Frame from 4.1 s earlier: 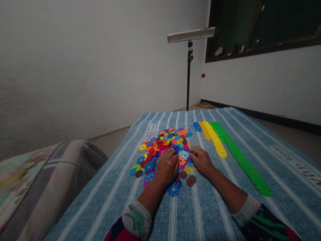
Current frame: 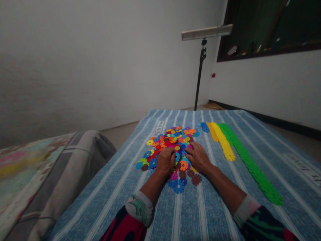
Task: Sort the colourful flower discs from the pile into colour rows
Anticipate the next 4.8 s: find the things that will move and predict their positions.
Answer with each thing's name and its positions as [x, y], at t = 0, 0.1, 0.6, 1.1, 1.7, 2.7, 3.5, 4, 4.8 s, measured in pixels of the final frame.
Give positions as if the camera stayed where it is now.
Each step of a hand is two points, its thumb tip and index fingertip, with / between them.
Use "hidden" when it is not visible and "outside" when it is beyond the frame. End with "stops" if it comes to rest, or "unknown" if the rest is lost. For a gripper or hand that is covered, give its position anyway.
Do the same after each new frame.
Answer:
blue flower disc: hidden hidden [187, 154] [202, 134] [205, 128] [204, 130] [204, 130] hidden hidden
blue flower disc: hidden hidden hidden hidden hidden [177, 134] [178, 134] [206, 130] [205, 131]
right hand: [187, 155]/[184, 150] [187, 155]/[184, 150] [188, 155]/[187, 153] [205, 133]/[203, 134] [207, 127]/[206, 128] [182, 141]/[185, 146] [181, 133]/[180, 133] [208, 129]/[207, 130] [207, 131]/[205, 131]

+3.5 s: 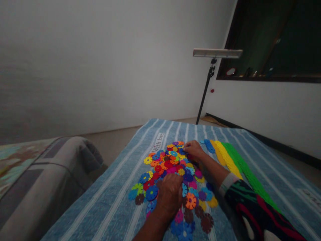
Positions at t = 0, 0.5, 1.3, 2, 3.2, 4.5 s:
blue flower disc: [183, 151] [212, 149] [211, 150] hidden hidden hidden
blue flower disc: hidden hidden hidden hidden [178, 146] [212, 148]
right hand: [185, 150]/[184, 151] [214, 148]/[213, 149] [212, 150]/[210, 149] [189, 147]/[189, 149] [179, 147]/[180, 148] [215, 146]/[215, 150]

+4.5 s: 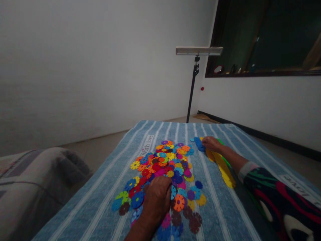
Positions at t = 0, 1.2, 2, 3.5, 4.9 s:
left hand: [167, 185]/[171, 188] [168, 184]/[171, 185] [168, 184]/[170, 183] [168, 186]/[170, 189] [183, 151]/[183, 151]
right hand: [205, 144]/[204, 148] [196, 160]/[195, 160] [184, 181]/[183, 168] [194, 198]/[185, 193] [200, 186]/[193, 189]

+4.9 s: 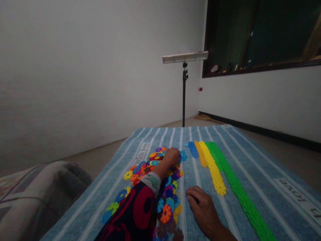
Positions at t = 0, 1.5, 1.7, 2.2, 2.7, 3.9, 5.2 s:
blue flower disc: hidden [190, 153] [194, 154] stops
left hand: [178, 158]/[178, 158] [188, 153]/[188, 154] [192, 153]/[193, 154] [183, 149]/[185, 148] unknown

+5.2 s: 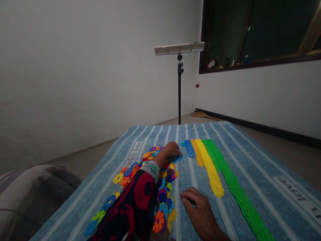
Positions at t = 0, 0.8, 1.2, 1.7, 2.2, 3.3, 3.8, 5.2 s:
light blue flower disc: [180, 155] [181, 145] [182, 144] [182, 144] [183, 144] [183, 144] hidden hidden
light blue flower disc: [180, 158] [180, 158] [180, 158] [180, 158] [180, 158] [179, 155] [182, 145] [183, 146]
left hand: [180, 155]/[179, 154] [182, 144]/[180, 144] [183, 143]/[181, 141] [179, 147]/[180, 144] [180, 147]/[180, 142] [177, 158]/[178, 156] [180, 146]/[181, 145] [170, 162]/[171, 161]

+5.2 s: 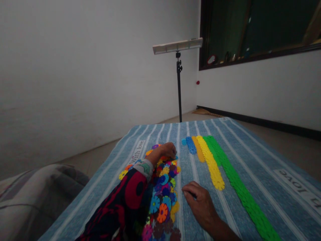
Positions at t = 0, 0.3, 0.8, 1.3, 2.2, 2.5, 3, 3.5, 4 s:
light blue flower disc: [176, 157] [176, 157] [177, 156] [183, 143] stops
left hand: [172, 159]/[173, 158] [171, 160]/[174, 157] [173, 159]/[175, 157] [180, 147]/[180, 146] [182, 146]/[181, 145] [182, 147]/[183, 145] [177, 146]/[178, 145] [160, 157]/[161, 156] [147, 167]/[150, 168]

